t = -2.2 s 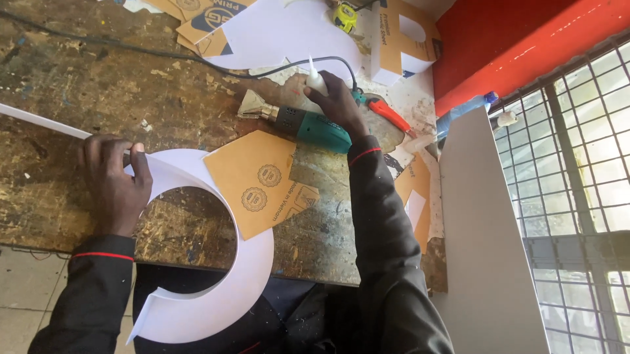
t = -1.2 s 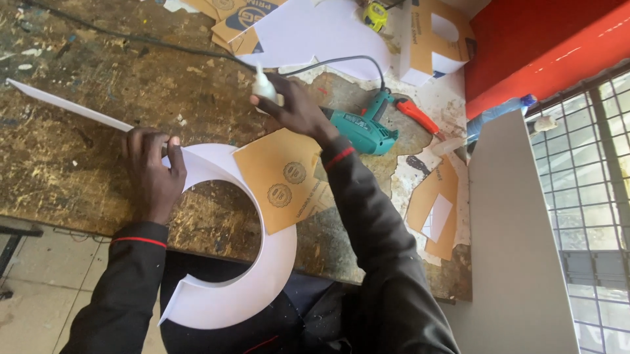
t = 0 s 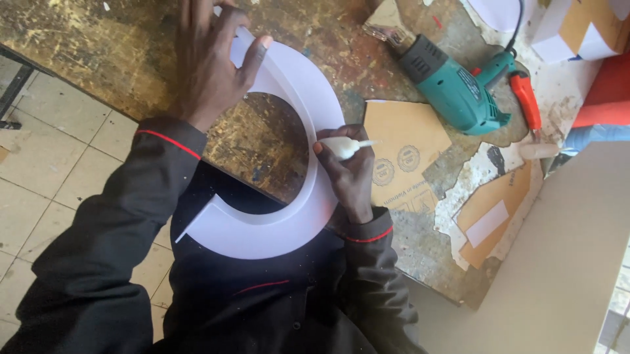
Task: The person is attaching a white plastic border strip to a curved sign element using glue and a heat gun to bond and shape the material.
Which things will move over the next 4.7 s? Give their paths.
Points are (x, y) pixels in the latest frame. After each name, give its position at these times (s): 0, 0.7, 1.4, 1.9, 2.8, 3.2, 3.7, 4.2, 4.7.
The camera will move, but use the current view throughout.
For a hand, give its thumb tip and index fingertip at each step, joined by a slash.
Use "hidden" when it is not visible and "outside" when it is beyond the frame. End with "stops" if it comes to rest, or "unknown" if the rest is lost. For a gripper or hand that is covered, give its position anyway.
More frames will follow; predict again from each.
small white glue bottle: (342, 148) (343, 150) (342, 152) (343, 152) (366, 118) (378, 122) (375, 127) (370, 124) (367, 125)
white C-shaped sign piece: (326, 167) (320, 176) (323, 179) (324, 178) (330, 165) (335, 169) (331, 181) (331, 185) (331, 186)
long white plastic border strip: (268, 74) (290, 87) (289, 88) (287, 87) stops
left hand: (268, 34)/(242, 27) (316, 100)/(291, 77) (320, 100)/(285, 77) (317, 99)/(280, 79) (315, 97)/(280, 80) (314, 97)/(284, 82) (304, 101)/(279, 81) stops
right hand: (316, 144)/(331, 135) (316, 144)/(329, 139) (317, 144)/(328, 140) (316, 143)/(328, 139) (355, 128)/(370, 99) (362, 130)/(386, 114) (359, 133)/(367, 118) (356, 128)/(364, 115) (353, 128)/(362, 117)

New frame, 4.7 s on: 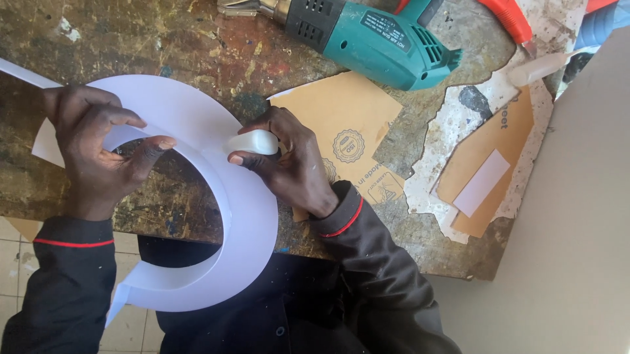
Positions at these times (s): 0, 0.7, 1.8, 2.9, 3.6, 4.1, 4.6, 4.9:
small white glue bottle: (253, 145) (263, 155) (290, 119) (425, 141) (434, 142) stops
white C-shaped sign piece: (253, 216) (253, 217) (239, 206) (228, 206) (235, 208) (246, 216) (251, 220) (252, 214)
long white plastic border strip: (143, 133) (145, 132) (135, 137) (130, 133) (135, 131) (136, 132) (140, 130) (141, 131)
teal heat gun: (379, 44) (379, 44) (379, 44) (379, 44) (379, 44) (379, 44) (360, 45) (353, 47)
left hand: (175, 138)/(140, 130) (173, 141)/(141, 129) (171, 146)/(137, 130) (176, 136)/(120, 126) (181, 135)/(128, 122) (178, 137)/(133, 122) stops
right hand: (231, 158)/(244, 135) (239, 170)/(251, 150) (273, 135)/(283, 106) (408, 140)/(429, 133) (416, 143)/(435, 158) (360, 147)/(365, 131) (361, 90)/(399, 37) (356, 96)/(396, 31)

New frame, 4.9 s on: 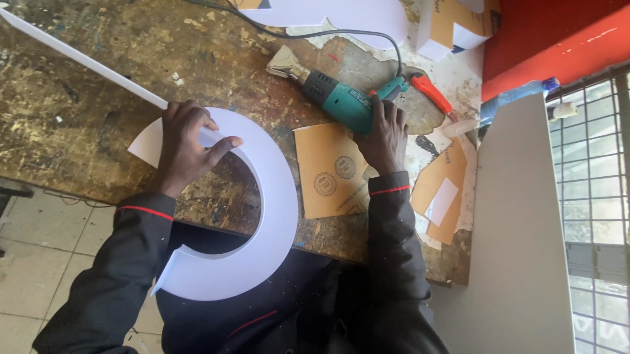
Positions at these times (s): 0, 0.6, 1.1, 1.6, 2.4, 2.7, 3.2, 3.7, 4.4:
white C-shaped sign piece: (281, 206) (280, 204) (282, 193) (279, 194) (280, 191) (278, 194) (258, 198) (246, 211) (248, 212)
long white plastic border strip: (216, 138) (214, 136) (215, 136) (214, 137) (217, 134) (224, 127) (228, 120) (235, 130) (217, 104)
left hand: (239, 143)/(212, 132) (237, 141)/(212, 131) (238, 144)/(212, 133) (238, 142)/(213, 131) (242, 140)/(218, 128) (249, 137)/(227, 123) (252, 140)/(234, 119) (250, 131)/(231, 120) (233, 107)/(201, 89)
right hand: (350, 137)/(374, 97) (342, 132)/(360, 100) (252, 240)/(252, 221) (253, 238)/(256, 221) (248, 240)/(254, 223) (239, 238)/(248, 226) (197, 236)/(219, 231) (241, 151)/(252, 154) (245, 152)/(255, 155)

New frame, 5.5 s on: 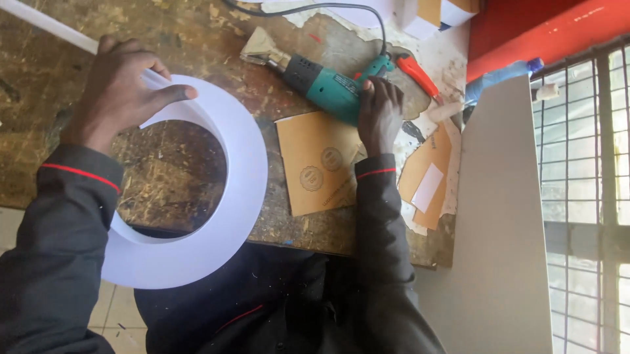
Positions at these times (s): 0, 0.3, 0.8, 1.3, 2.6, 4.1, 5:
white C-shaped sign piece: (239, 216) (237, 215) (236, 216) (238, 214) (243, 204) stops
teal heat gun: (335, 93) (334, 100) (334, 104) (322, 95) (340, 109) (342, 106) (330, 91)
right hand: (369, 84)/(365, 80) (355, 111)/(359, 101) (344, 131)/(408, 98) (341, 86)/(359, 74) (389, 63)/(408, 57) (376, 58)/(401, 43) (333, 30)/(359, 21)

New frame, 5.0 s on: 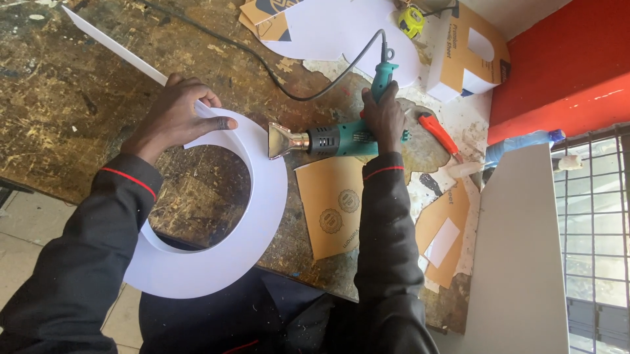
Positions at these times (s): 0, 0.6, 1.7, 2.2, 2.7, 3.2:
long white plastic border strip: (219, 134) (222, 135) (223, 137) (213, 130) (210, 129) (208, 127)
left hand: (236, 124)/(217, 111) (231, 125)/(202, 97) (237, 129)/(192, 107) (208, 111)/(195, 111) (206, 109)/(186, 107) (205, 112)/(180, 112)
right hand: (363, 88)/(388, 83) (361, 94)/(375, 89) (352, 99)/(367, 96) (348, 96)/(367, 98) (358, 99)/(373, 93) (360, 92)/(377, 93)

